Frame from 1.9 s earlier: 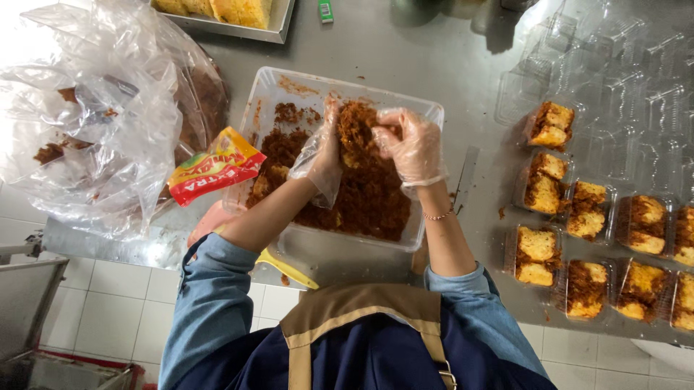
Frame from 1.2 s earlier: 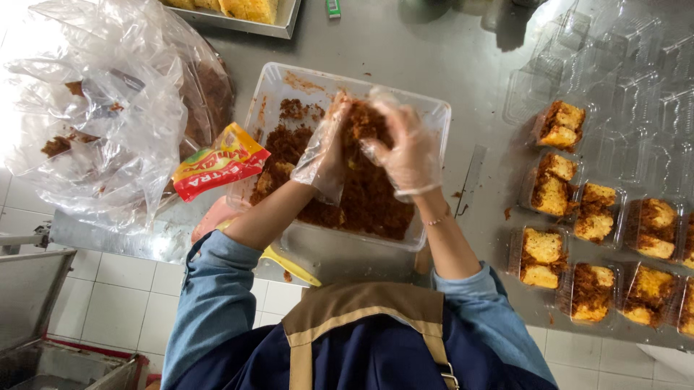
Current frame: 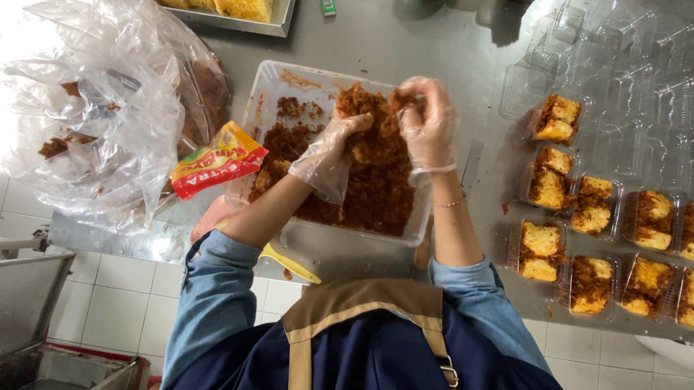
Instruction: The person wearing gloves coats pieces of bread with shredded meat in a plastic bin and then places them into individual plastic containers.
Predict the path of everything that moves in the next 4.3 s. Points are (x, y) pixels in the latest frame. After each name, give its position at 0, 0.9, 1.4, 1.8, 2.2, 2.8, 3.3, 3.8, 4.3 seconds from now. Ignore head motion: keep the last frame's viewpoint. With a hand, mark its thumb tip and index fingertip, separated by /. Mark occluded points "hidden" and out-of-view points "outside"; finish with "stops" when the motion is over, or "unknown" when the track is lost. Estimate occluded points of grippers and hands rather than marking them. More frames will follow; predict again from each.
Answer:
meat-coated bread piece: (367, 121) (360, 114) (360, 110) (356, 108) (348, 100) (340, 94) (330, 88) (330, 97) (339, 94)
left hand: (369, 121)/(368, 101) (359, 112)/(364, 112) (356, 117)/(350, 101) (362, 124)/(349, 90) (341, 101)/(340, 83) (336, 108)/(331, 87) (321, 92)/(314, 77) (326, 96)/(305, 66) (353, 118)/(309, 65)
right hand: (402, 100)/(397, 91) (361, 152)/(367, 137) (398, 118)/(395, 115) (386, 126)/(376, 112) (389, 116)/(396, 124) (339, 165)/(332, 160) (355, 100)/(358, 79) (345, 117)/(353, 105) (369, 100)/(361, 77)

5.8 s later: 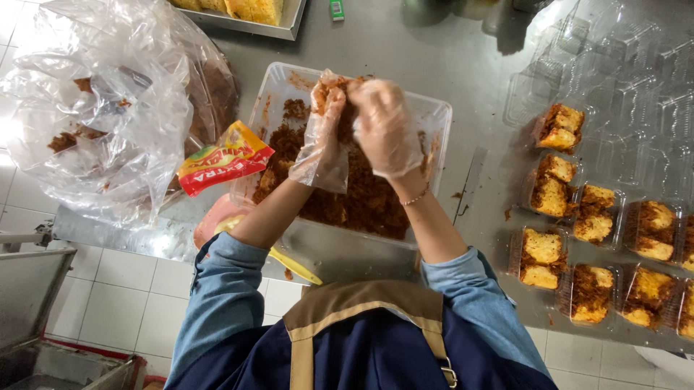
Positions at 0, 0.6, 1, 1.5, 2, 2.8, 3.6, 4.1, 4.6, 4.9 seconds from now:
meat-coated bread piece: (343, 103) (343, 103) (348, 101) (348, 105) (373, 107) (345, 106) (363, 115) (362, 122) (361, 117) (359, 116)
left hand: (342, 99)/(346, 83) (328, 98)/(335, 86) (336, 104)/(340, 89) (327, 97)/(346, 80) (349, 100)/(334, 80) (301, 87)/(340, 79) (355, 110)/(354, 91) (343, 108)/(356, 92) (349, 113)/(350, 91) (345, 104)/(351, 91)
right hand: (357, 107)/(353, 90) (365, 112)/(357, 88) (356, 98)/(366, 89) (336, 132)/(356, 84) (404, 97)/(377, 89) (356, 171)/(356, 166) (368, 94)/(381, 71) (374, 105)/(371, 99) (363, 132)/(358, 116) (359, 144)/(350, 128)

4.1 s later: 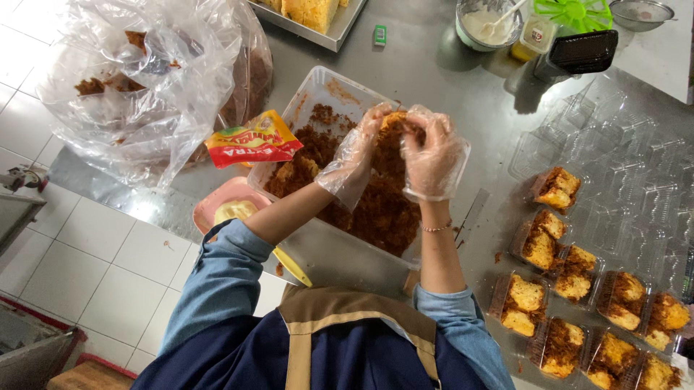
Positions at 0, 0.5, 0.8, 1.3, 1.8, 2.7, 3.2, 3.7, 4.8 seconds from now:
meat-coated bread piece: (393, 134) (395, 130) (394, 128) (393, 127) (385, 128) (390, 131) (391, 124) (391, 124) (371, 124)
left hand: (379, 117)/(391, 107) (384, 123)/(387, 105) (383, 114)/(387, 105) (381, 114)/(385, 112) (358, 102)/(388, 106) (361, 108)/(374, 106) (382, 120)/(383, 98) (376, 115)/(372, 89) (370, 116)/(351, 83)
right hand: (409, 122)/(409, 115) (393, 144)/(394, 128) (388, 154)/(385, 136) (389, 134)/(394, 122) (385, 159)/(414, 101) (405, 132)/(412, 117) (390, 134)/(400, 126) (427, 128)/(422, 120) (421, 116)/(424, 111)

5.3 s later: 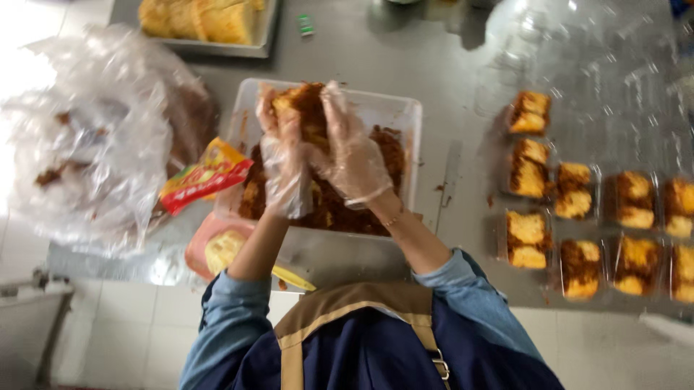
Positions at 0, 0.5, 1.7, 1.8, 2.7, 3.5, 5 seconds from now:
meat-coated bread piece: (303, 114) (430, 97) (571, 122) stops
meat-coated bread piece: hidden (306, 192) (306, 192) (307, 192) (312, 187) (317, 174) (308, 174)
left hand: (293, 113)/(266, 87) (334, 162)/(315, 98) (243, 129)/(231, 99) (243, 129)/(231, 98) (325, 180)/(326, 146) (314, 190)/(305, 174) (312, 187)/(284, 151)
right hand: (313, 137)/(330, 95) (435, 97)/(440, 76) (358, 163)/(345, 145) (334, 209)/(293, 180) (363, 188)/(360, 161) (353, 192)/(352, 164) (324, 179)/(318, 169)

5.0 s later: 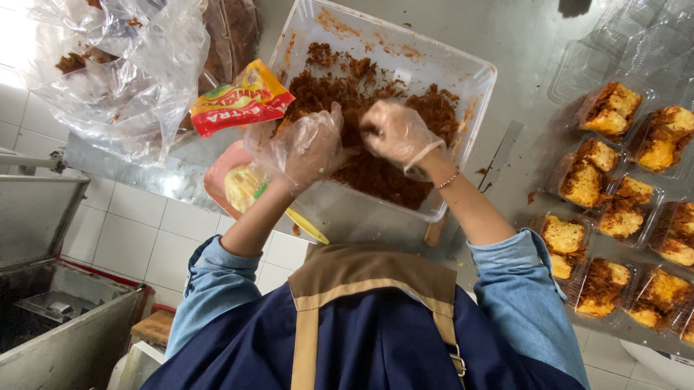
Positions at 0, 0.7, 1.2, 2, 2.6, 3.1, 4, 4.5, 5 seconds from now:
meat-coated bread piece: (347, 132) (347, 138) (350, 136) (359, 130) (352, 128) (351, 124) (350, 55) (345, 56) (395, 51)
left hand: (355, 149)/(334, 102) (351, 145)/(348, 122) (356, 156)/(339, 128) (365, 137)/(376, 113) (359, 179)/(388, 101) (351, 149)/(379, 108) (338, 43)/(350, 32) (316, 36)/(331, 28) (369, 29)/(359, 30)
right hand: (369, 142)/(365, 130) (369, 125)/(367, 123) (371, 142)/(357, 114) (387, 115)/(366, 103) (400, 90)/(393, 72) (403, 85)/(404, 69) (402, 89)/(407, 66) (353, 140)/(357, 137) (403, 61)/(413, 8)

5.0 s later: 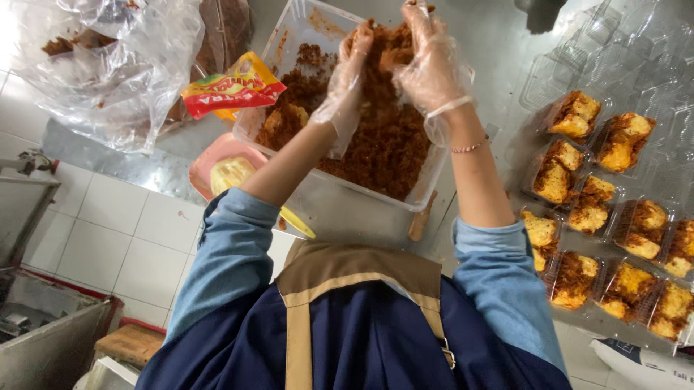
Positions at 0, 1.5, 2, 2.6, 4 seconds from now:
meat-coated bread piece: (385, 56) (365, 67) (366, 64) (373, 69) (364, 76)
left hand: (362, 35)/(350, 37) (344, 80)/(362, 50) (340, 54)/(371, 57) (346, 50)/(364, 57) (347, 53)/(355, 48)
right hand: (393, 66)/(404, 17) (375, 99)/(375, 67) (375, 85)/(373, 55) (386, 96)/(370, 62) (373, 74)/(386, 36)

